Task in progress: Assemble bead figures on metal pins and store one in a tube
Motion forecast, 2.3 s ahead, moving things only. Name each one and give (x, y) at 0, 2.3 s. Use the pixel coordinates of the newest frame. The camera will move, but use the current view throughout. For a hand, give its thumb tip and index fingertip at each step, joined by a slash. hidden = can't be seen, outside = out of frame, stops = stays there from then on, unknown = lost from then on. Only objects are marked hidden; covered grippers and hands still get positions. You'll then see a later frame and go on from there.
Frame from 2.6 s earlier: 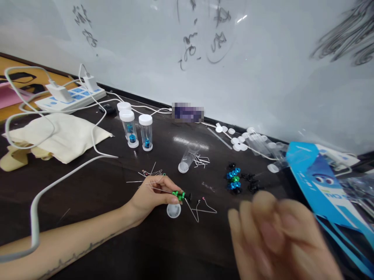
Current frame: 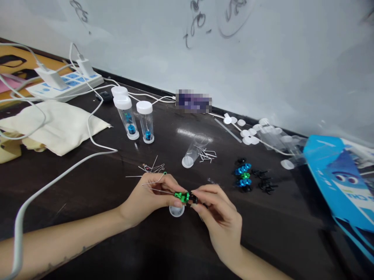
green and black bead figure on a metal pin: (185, 198) (191, 192)
right hand: (197, 203)/(193, 196) (200, 198)/(201, 191)

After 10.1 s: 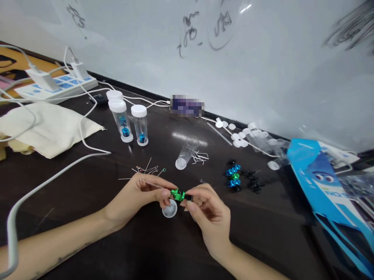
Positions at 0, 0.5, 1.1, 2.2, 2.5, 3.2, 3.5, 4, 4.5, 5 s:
green and black bead figure on a metal pin: (181, 196) (177, 202) (176, 202) (176, 204) (175, 201) (175, 200) (176, 203) (176, 201) stops
left hand: (172, 193)/(177, 189) (175, 205)/(176, 202) (176, 202)/(178, 202) (176, 206)/(178, 205) (175, 202)/(175, 201) (175, 200)/(175, 201) (176, 204)/(177, 203) (176, 202)/(176, 203) (174, 199)/(175, 199) (175, 199)/(175, 200)
right hand: (189, 203)/(189, 195) (184, 211)/(184, 202) (184, 209)/(184, 201) (191, 202)/(181, 203) (180, 209)/(182, 204) (179, 207)/(181, 201) (183, 203)/(183, 218) (180, 207)/(181, 204) (179, 207)/(182, 198) (181, 206)/(183, 200)

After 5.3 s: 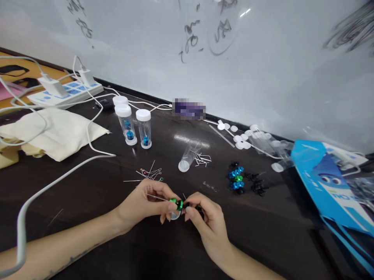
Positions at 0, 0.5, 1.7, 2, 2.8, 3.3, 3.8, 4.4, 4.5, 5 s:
left hand: (179, 206)/(180, 205) (179, 204)/(178, 204) (180, 206)/(180, 206) (178, 198)/(178, 199) (177, 204)/(178, 203) (178, 209)/(179, 207) (176, 207)/(177, 206) (177, 206)/(178, 205) (177, 205)/(178, 204) (177, 203)/(179, 202)
right hand: (186, 208)/(185, 214) (184, 210)/(184, 205) (180, 213)/(183, 212) (190, 201)/(186, 215) (183, 211)/(182, 207) (185, 210)/(185, 223) (181, 212)/(182, 213) (181, 213)/(181, 210) (181, 213)/(182, 207) (187, 207)/(183, 201)

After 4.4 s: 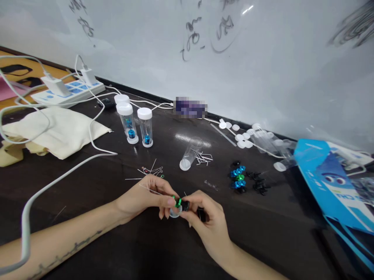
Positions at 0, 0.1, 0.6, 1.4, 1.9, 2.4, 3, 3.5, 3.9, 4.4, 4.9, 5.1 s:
right hand: (182, 211)/(182, 208) (182, 210)/(183, 205) (188, 205)/(184, 199) (183, 208)/(183, 204) (183, 211)/(182, 210) (185, 211)/(182, 208) (184, 210)/(182, 207) (188, 204)/(184, 204) (185, 205)/(183, 207) (189, 205)/(186, 213) (185, 208)/(183, 209) (184, 209)/(182, 211)

